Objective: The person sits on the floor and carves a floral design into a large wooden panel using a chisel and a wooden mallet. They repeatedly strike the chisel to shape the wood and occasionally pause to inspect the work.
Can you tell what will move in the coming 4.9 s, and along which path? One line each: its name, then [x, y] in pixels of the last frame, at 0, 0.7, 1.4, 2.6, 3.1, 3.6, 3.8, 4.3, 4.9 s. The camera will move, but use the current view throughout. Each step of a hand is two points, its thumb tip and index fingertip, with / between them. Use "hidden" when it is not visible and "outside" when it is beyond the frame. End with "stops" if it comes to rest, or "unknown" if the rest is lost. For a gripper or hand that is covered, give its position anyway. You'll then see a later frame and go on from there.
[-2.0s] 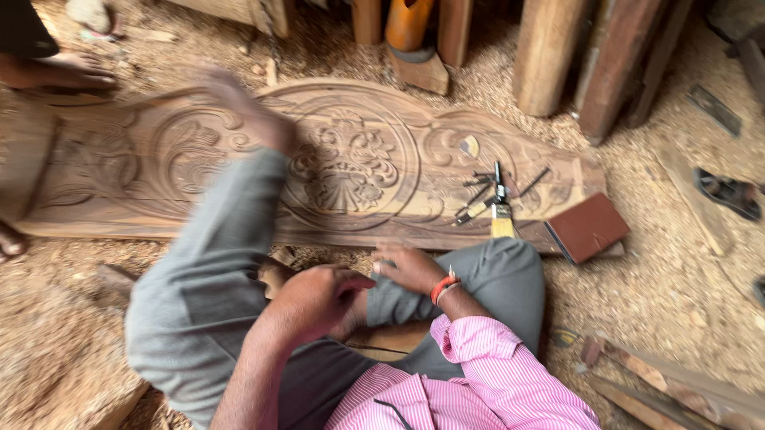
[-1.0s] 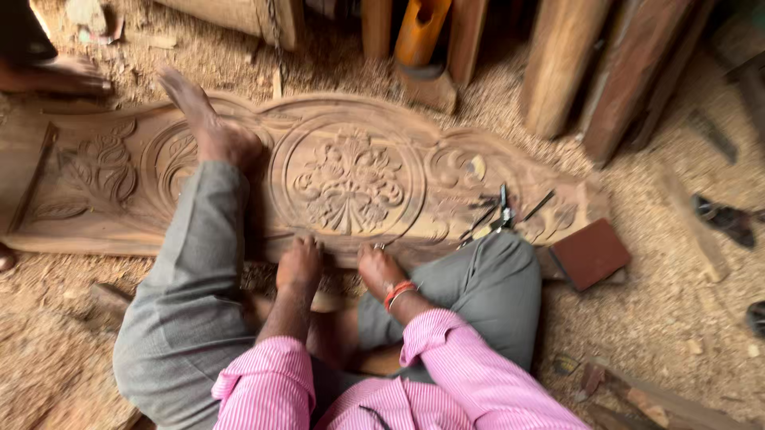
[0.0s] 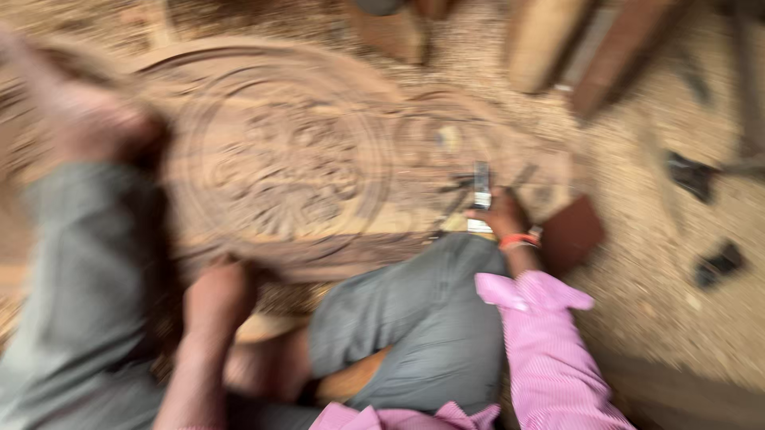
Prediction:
yellow-bristled paintbrush: [480, 203] [300, 198] [257, 158] [201, 175] [375, 138] stops
small reddish sandpaper piece: hidden [464, 177] [464, 177] [464, 177] [472, 179] [479, 181] [432, 191] [270, 226] [286, 219]
left hand: [247, 272]/[243, 278] [240, 280]/[245, 271] [244, 269]/[241, 262] [256, 269]/[254, 265] [258, 250]/[253, 233] [218, 231]/[182, 212] [214, 234]/[181, 217] [266, 225]/[269, 228] [248, 229]/[238, 220]
right hand: [464, 213]/[484, 200] [301, 207]/[296, 199] [267, 174]/[262, 164] [231, 165]/[225, 160] [396, 137]/[389, 142] [482, 182]/[491, 183] [488, 158]/[498, 159] [292, 221]/[290, 212] [296, 219]/[310, 220]

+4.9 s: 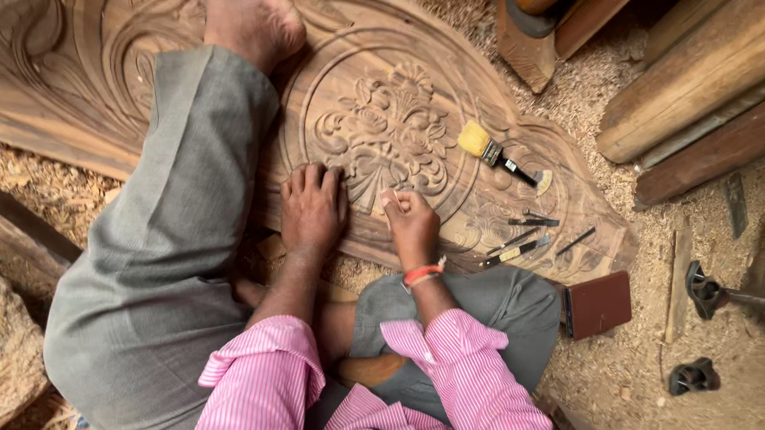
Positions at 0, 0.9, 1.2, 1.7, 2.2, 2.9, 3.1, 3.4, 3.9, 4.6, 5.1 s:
small reddish sandpaper piece: [388, 197] hidden hidden [392, 180] [390, 177] [387, 171] [387, 178] [388, 189] [381, 169] hidden hidden
left hand: [342, 186]/[334, 171] [345, 191]/[337, 168] [344, 196]/[333, 177] [345, 195]/[335, 177] [339, 186]/[330, 164] [338, 193]/[327, 172] [338, 189]/[326, 164] [336, 187]/[328, 164] [334, 192]/[326, 175] [322, 187]/[321, 161] [318, 190]/[318, 154]
right hand: [387, 196]/[395, 202] [379, 183]/[389, 194] [377, 190]/[387, 195] [374, 197]/[385, 203] [387, 183]/[395, 191] [383, 188]/[392, 195] [382, 181]/[391, 187] [387, 169]/[395, 172] [386, 182]/[394, 183] [358, 192]/[348, 189] [360, 200]/[353, 198]

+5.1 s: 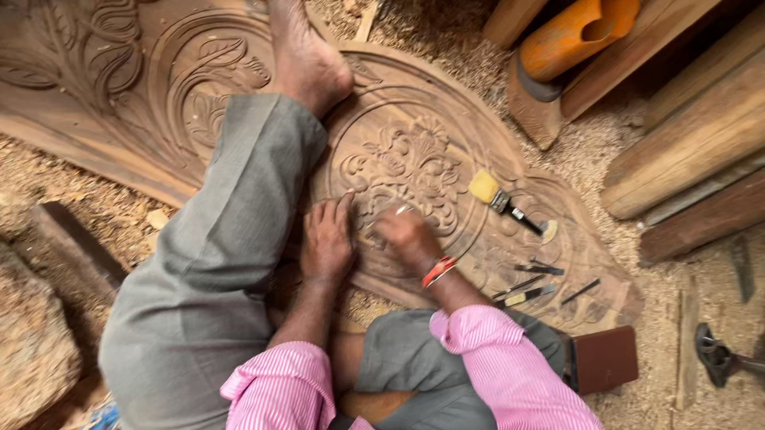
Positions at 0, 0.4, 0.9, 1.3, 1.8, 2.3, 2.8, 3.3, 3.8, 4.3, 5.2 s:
small reddish sandpaper piece: hidden hidden hidden hidden hidden hidden hidden hidden hidden [414, 252] [435, 231]
left hand: [344, 223]/[348, 191] [347, 220]/[348, 190] [341, 222]/[347, 190] [342, 220]/[346, 190] [338, 220]/[340, 191] [339, 220]/[343, 189] [339, 218]/[343, 191] [335, 217]/[339, 191] [338, 222]/[342, 197] [414, 255]/[413, 249] [389, 215]/[376, 207]
right hand: [382, 235]/[376, 233] [383, 222]/[379, 226] [392, 223]/[383, 221] [389, 233]/[377, 225] [388, 235]/[376, 230] [377, 235]/[368, 234] [384, 248]/[378, 240] [386, 237]/[379, 237] [412, 230]/[403, 225] [416, 256]/[413, 253] [432, 238]/[429, 238]

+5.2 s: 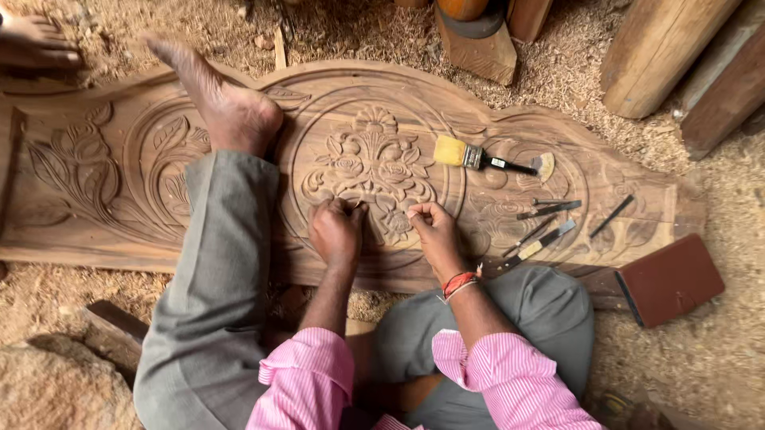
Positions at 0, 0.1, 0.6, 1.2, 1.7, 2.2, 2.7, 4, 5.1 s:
small reddish sandpaper piece: [412, 215] [419, 225] [414, 217] [412, 230] [407, 219] [401, 223] [398, 227] [346, 252] hidden
left hand: [358, 219]/[343, 218] [357, 221]/[342, 222] [354, 220]/[342, 218] [351, 221]/[335, 223] [320, 239]/[311, 240] [330, 238]/[318, 249] [332, 237]/[317, 247] [347, 243]/[348, 246] [287, 250]/[275, 223]
right hand: [412, 222]/[411, 224] [415, 216]/[414, 216] [413, 217]/[411, 216] [408, 216]/[407, 217] [407, 218]/[406, 217] [399, 217]/[399, 218] [396, 227]/[396, 228] [358, 265]/[350, 244] [311, 231]/[323, 229]

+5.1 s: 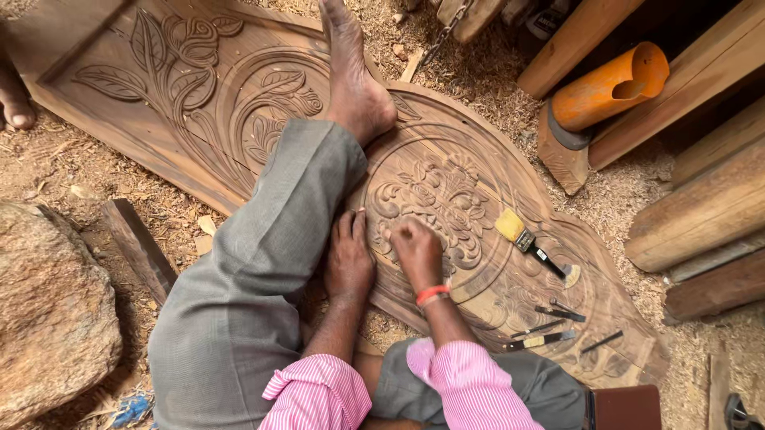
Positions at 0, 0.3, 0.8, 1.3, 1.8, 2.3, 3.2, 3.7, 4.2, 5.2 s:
dark metal chisel: [559, 314] [559, 314] [559, 314] [524, 294] [487, 273] [449, 252] [398, 205] [384, 183] [380, 205] [358, 235]
left hand: [358, 238]/[359, 207] [359, 237]/[357, 207] [365, 235]/[367, 203] [375, 227]/[375, 209] [404, 217]/[406, 197] [470, 268]/[478, 261] [422, 227]/[429, 222] [414, 217]/[416, 203] [396, 219]/[404, 211] [407, 264]/[405, 267]
right hand: [385, 231]/[395, 235] [386, 227]/[392, 233] [396, 257]/[403, 259] [558, 301]/[552, 295] [578, 307]/[583, 303] [496, 290]/[491, 280] [467, 313]/[477, 287] outside [544, 412]/[536, 404] [534, 413]/[527, 406]

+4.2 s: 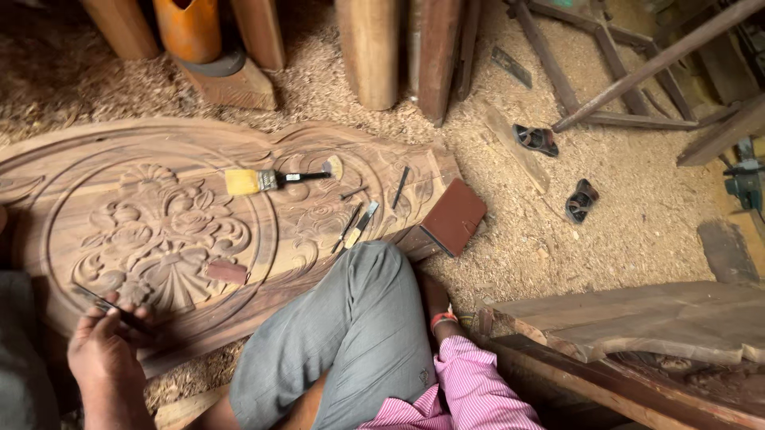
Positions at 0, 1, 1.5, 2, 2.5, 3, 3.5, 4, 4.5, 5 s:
dark metal chisel: [112, 309] [146, 345] hidden hidden hidden hidden outside outside outside [72, 282]
dark wooden mallet stick: outside outside outside outside outside outside outside outside outside [199, 267]
left hand: [114, 312]/[115, 298] [191, 318]/[200, 320] [236, 300]/[240, 304] [224, 310]/[238, 305] [107, 379]/[105, 378] outside outside outside [12, 409]/outside [73, 301]/[91, 290]
right hand: [409, 273]/[405, 273] [404, 281]/[399, 282] [333, 271]/[332, 274] [320, 249]/[323, 251] [329, 242]/[337, 246] [390, 198]/[392, 202] [235, 294]/[227, 268] [171, 376]/[149, 347] [170, 346]/[161, 341] [241, 267]/[240, 258]

